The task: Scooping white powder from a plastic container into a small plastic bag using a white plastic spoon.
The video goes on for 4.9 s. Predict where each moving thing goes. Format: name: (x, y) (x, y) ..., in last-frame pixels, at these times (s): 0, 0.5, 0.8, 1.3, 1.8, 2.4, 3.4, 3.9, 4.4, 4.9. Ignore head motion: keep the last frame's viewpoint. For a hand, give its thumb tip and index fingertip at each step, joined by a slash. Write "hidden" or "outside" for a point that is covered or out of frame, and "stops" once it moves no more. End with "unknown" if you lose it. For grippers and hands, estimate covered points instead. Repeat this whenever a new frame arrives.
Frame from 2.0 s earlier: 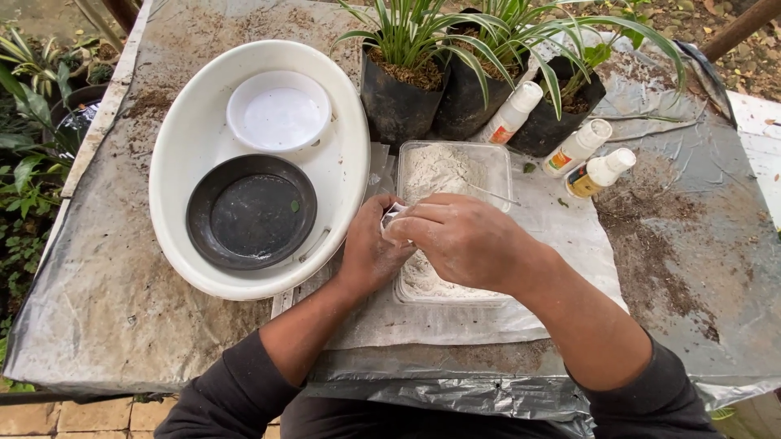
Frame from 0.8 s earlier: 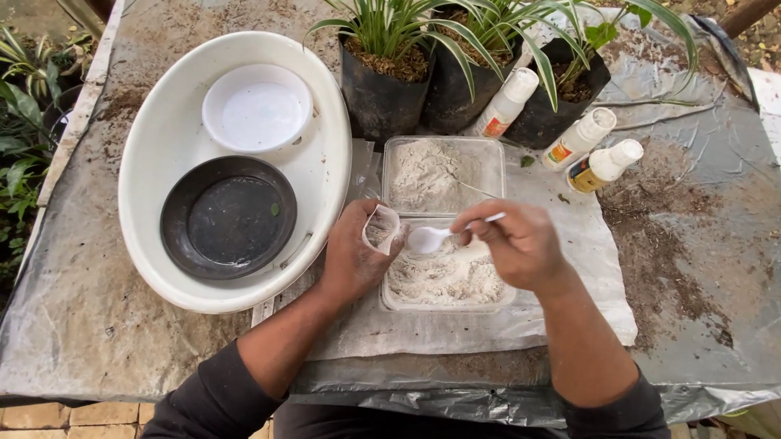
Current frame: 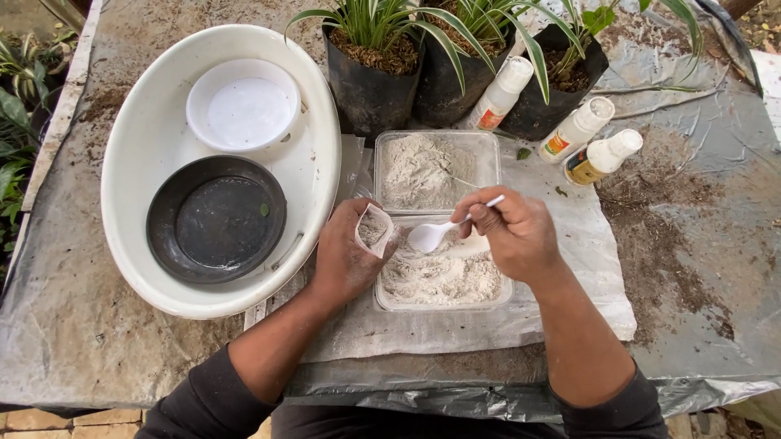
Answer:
white plastic spoon: (449, 226) (435, 223) (428, 228) (445, 223) (437, 230) (428, 223) (422, 239) (418, 246) (427, 239) (446, 230)
right hand: (469, 204)/(453, 215) (488, 222)/(473, 219) (476, 245)/(452, 254) (471, 211)/(454, 218) (457, 213)/(441, 222) (473, 224)/(457, 226) (441, 229)/(427, 233) (438, 253)/(425, 262) (443, 242)/(433, 250) (462, 232)/(453, 241)

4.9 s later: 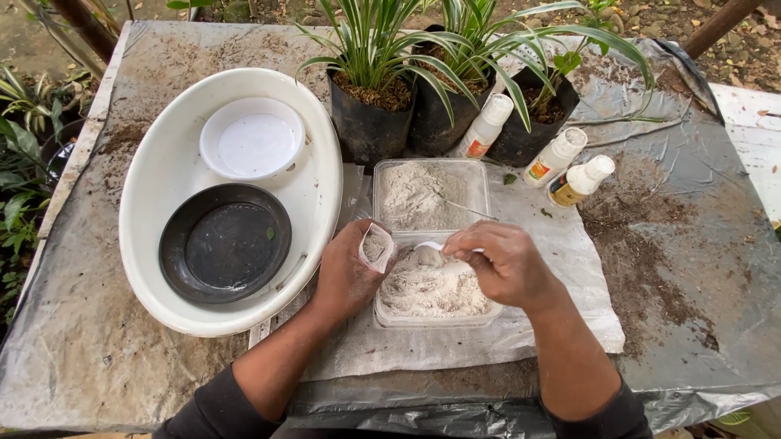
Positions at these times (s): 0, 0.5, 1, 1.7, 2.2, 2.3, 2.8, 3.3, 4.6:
white plastic spoon: (441, 248) (460, 248) (448, 253) (451, 245) (453, 245) (452, 247) (454, 246) (461, 244) (466, 244)
right hand: (455, 249)/(447, 258) (466, 241)/(463, 246) (456, 241)/(450, 249) (466, 232)/(453, 243) (467, 228)/(456, 239) (465, 230)/(453, 241) (470, 227)/(458, 237) (481, 222)/(464, 238) (497, 218)/(478, 228)

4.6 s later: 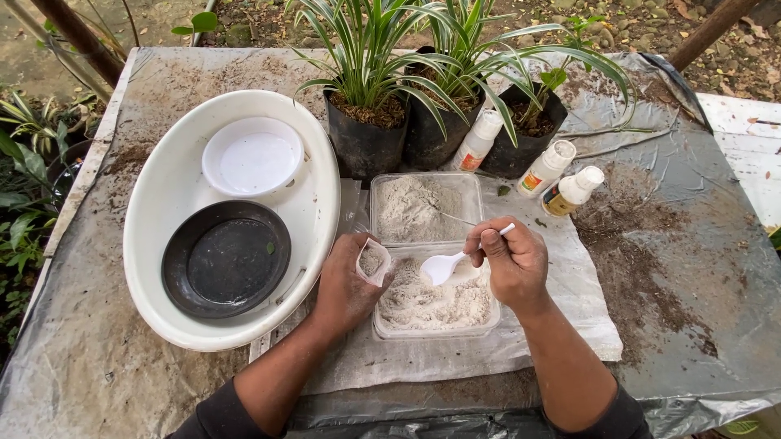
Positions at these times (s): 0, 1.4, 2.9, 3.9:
white plastic spoon: (461, 255) (461, 252) (454, 243) (398, 271)
right hand: (490, 228)/(472, 239) (487, 226)/(469, 236) (506, 230)/(490, 232) (422, 298)/(407, 299)

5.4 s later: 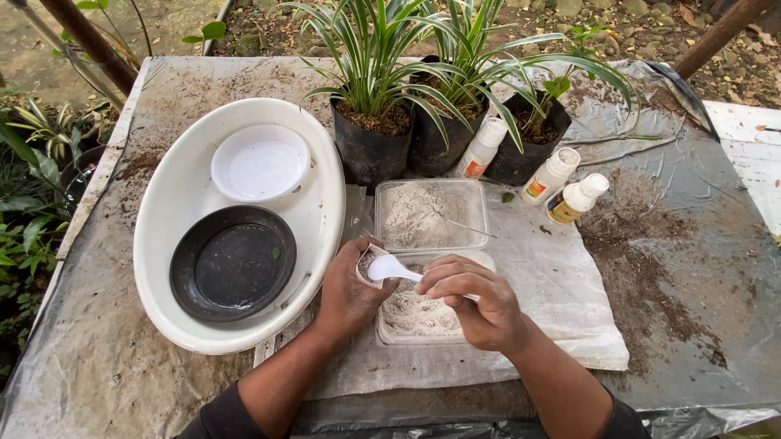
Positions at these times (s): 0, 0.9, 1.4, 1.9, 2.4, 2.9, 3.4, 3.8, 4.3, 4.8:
white plastic spoon: (414, 277) (413, 274) (476, 258) (447, 264) (433, 265) (429, 267) (441, 263) (451, 258) (464, 253) (465, 252)
right hand: (446, 299)/(424, 299) (446, 287)/(427, 288) (526, 256)/(505, 251) (457, 252)/(444, 263) (446, 254)/(432, 260) (437, 259)/(428, 264) (454, 246)/(439, 255) (472, 239)/(457, 245) (505, 231)/(486, 235) (512, 233)/(494, 235)

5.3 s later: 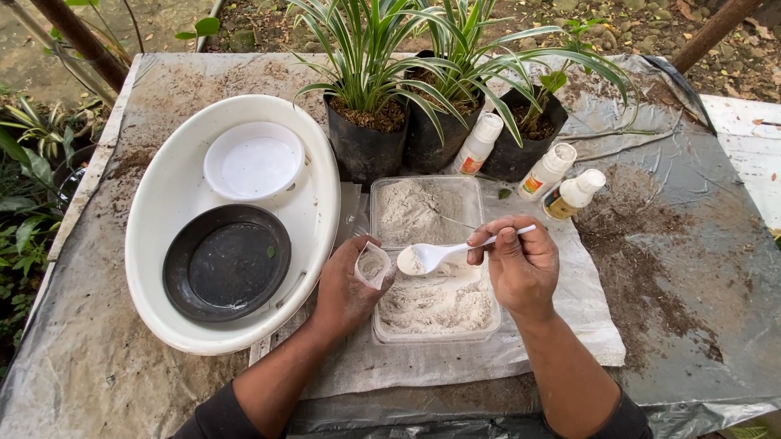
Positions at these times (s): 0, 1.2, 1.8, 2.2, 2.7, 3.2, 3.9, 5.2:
white plastic spoon: (460, 248) (392, 276) (402, 281) (394, 282) (388, 280) (389, 273) (415, 268) (459, 246)
right hand: (509, 231)/(494, 232) (409, 306)/(397, 303) (428, 307)/(410, 309) (417, 304)/(401, 310) (411, 301)/(393, 308) (410, 298)/(397, 303) (447, 291)/(427, 290) (497, 225)/(475, 235)

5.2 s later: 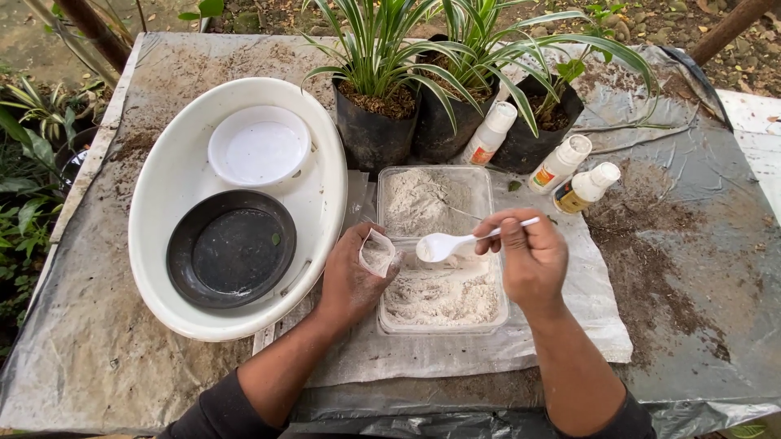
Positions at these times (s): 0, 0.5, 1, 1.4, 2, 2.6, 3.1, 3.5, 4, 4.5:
white plastic spoon: (469, 238) (412, 261) (445, 254) (426, 260) (451, 244) (429, 255) (434, 255) (462, 242) (415, 257) (457, 253)
right hand: (509, 217)/(486, 228) (442, 283)/(428, 291) (462, 249)/(446, 251) (443, 247)/(427, 255) (502, 250)/(483, 244) (467, 272)/(446, 274) (452, 247)/(436, 251) (499, 225)/(480, 230) (453, 276)/(434, 283) (480, 246)/(460, 252)

